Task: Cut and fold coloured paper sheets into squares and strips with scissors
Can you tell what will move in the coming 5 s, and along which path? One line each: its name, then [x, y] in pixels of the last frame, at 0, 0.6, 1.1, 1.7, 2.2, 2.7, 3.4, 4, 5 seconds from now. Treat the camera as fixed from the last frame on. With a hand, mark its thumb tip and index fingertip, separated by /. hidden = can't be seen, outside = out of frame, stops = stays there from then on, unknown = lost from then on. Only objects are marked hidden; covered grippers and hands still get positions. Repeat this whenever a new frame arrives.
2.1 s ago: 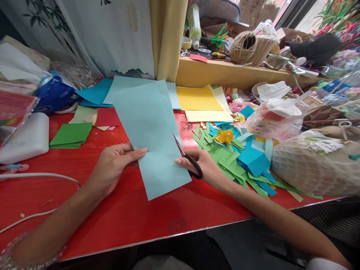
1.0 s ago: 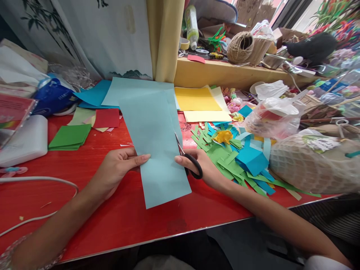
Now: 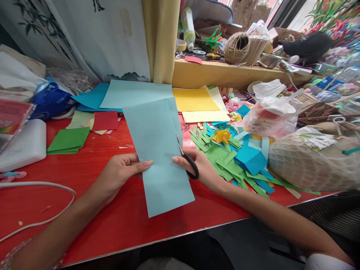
black-handled scissors: [186, 160] [188, 159] [190, 156] [192, 155] [195, 153] [197, 151] [202, 130] hidden [125, 145]
light blue paper rectangle: [159, 156] [162, 159] [163, 162] [165, 166] [168, 170] [170, 174] [144, 147] [124, 132] [151, 153]
long light blue paper strips: hidden hidden hidden hidden hidden hidden [183, 175] [182, 173] [256, 149]
left hand: [152, 161]/[154, 162] [156, 164]/[157, 165] [157, 166]/[158, 167] [160, 171]/[164, 169] [161, 174]/[163, 176] [164, 177]/[165, 181] [139, 149]/[141, 145] [127, 142]/[127, 141] [146, 157]/[148, 158]
right hand: [172, 159]/[178, 166] [173, 157]/[180, 165] [175, 153]/[181, 163] [176, 153]/[184, 162] [179, 149]/[184, 159] [182, 145]/[191, 158] [189, 132]/[191, 122] [163, 185]/[163, 160] [252, 160]/[251, 137]

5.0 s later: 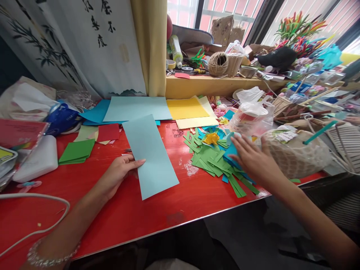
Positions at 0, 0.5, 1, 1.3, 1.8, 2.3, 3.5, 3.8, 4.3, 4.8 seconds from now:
black-handled scissors: [128, 151] [128, 151] [128, 151] [143, 145] [108, 147] [114, 138] [114, 138] hidden hidden hidden
light blue paper rectangle: [150, 156] [154, 160] [163, 174] [167, 171] [150, 186] [164, 189] [175, 195] [174, 191] [173, 190] [168, 180]
long light blue paper strips: [239, 146] [233, 175] stops
left hand: [147, 159]/[148, 160] [149, 163]/[149, 166] [155, 170]/[153, 165] [155, 160]/[154, 147] [147, 154]/[144, 146] [156, 158]/[149, 151] [146, 149]/[152, 144] [146, 150]/[147, 152] [151, 150]/[148, 149] [153, 144]/[151, 143]

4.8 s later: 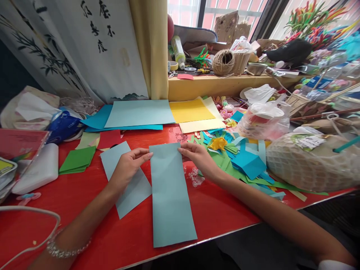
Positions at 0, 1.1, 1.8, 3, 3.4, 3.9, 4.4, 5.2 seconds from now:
light blue paper rectangle: [170, 194] [165, 172] [169, 129] [175, 193] [163, 194] [160, 178] [167, 143] [176, 105]
left hand: [153, 153]/[152, 151] [146, 152]/[148, 146] [150, 156]/[155, 153] [147, 150]/[152, 153] [144, 149]/[146, 152] [144, 151]/[144, 156] [150, 157]/[147, 163] [158, 166]/[156, 171]
right hand: [179, 148]/[174, 151] [142, 128]/[147, 132] [159, 81]/[163, 87] [149, 146]/[152, 149] [142, 145]/[145, 146] [142, 133]/[146, 138] [161, 101]/[164, 105] [181, 57]/[180, 62]

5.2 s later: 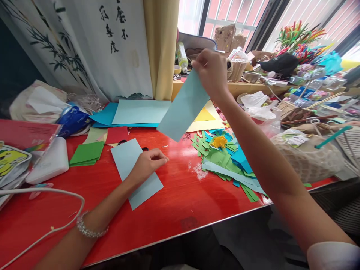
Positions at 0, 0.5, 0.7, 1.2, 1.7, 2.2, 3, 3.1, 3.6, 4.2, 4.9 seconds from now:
light blue paper rectangle: [184, 105] [164, 158] [165, 153] [173, 176] [177, 187] [176, 188] [178, 144] [181, 137] [186, 125] [169, 158] [175, 176]
left hand: [169, 158]/[167, 163] [161, 146]/[161, 148] [159, 145]/[162, 143] [159, 144]/[162, 148] [162, 147]/[166, 147] [160, 146]/[164, 146] [163, 150]/[167, 148] [163, 150]/[167, 148] [165, 153]/[169, 156] [161, 146]/[163, 141] [161, 144]/[163, 145]
right hand: [193, 64]/[192, 68] [156, 186]/[159, 186] [178, 135]/[176, 133] [176, 149]/[171, 147] [159, 138]/[159, 143] [157, 138]/[157, 142] [175, 102]/[177, 105] [178, 97]/[180, 100] [186, 85]/[186, 88] [156, 189]/[163, 191] [176, 146]/[174, 149]

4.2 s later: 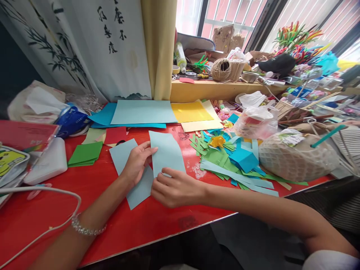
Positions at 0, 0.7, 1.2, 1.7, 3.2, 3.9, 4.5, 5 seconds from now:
light blue paper rectangle: [167, 157] [173, 175] [177, 180] [179, 177] [181, 140] [170, 180] [171, 163] [190, 135]
left hand: [159, 146]/[162, 141] [159, 144]/[161, 144] [161, 144]/[161, 150] [156, 143]/[159, 142] [166, 151]/[169, 151] [152, 141]/[157, 141] [161, 148]/[163, 147] [172, 160]/[176, 162]
right hand: [155, 188]/[161, 190] [174, 146]/[172, 149] [177, 142]/[177, 146] [177, 136]/[176, 133] [178, 99]/[179, 103] [147, 136]/[152, 141] [159, 118]/[162, 124] [190, 96]/[190, 100]

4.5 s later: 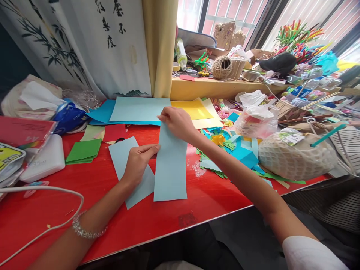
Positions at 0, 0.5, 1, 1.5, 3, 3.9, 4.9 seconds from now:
light blue paper rectangle: [171, 160] [190, 133] [182, 148] [173, 185] [164, 179] [168, 186] [179, 148]
left hand: [161, 146]/[164, 145] [172, 158]/[176, 160] [159, 144]/[166, 145] [157, 140]/[158, 144] [156, 142]/[156, 144] [159, 145]/[162, 145] [168, 152]/[170, 150]
right hand: [160, 115]/[162, 121] [191, 93]/[191, 97] [175, 118]/[182, 123] [154, 139]/[158, 143] [152, 131]/[155, 135] [153, 140]/[159, 144] [175, 108]/[176, 112]

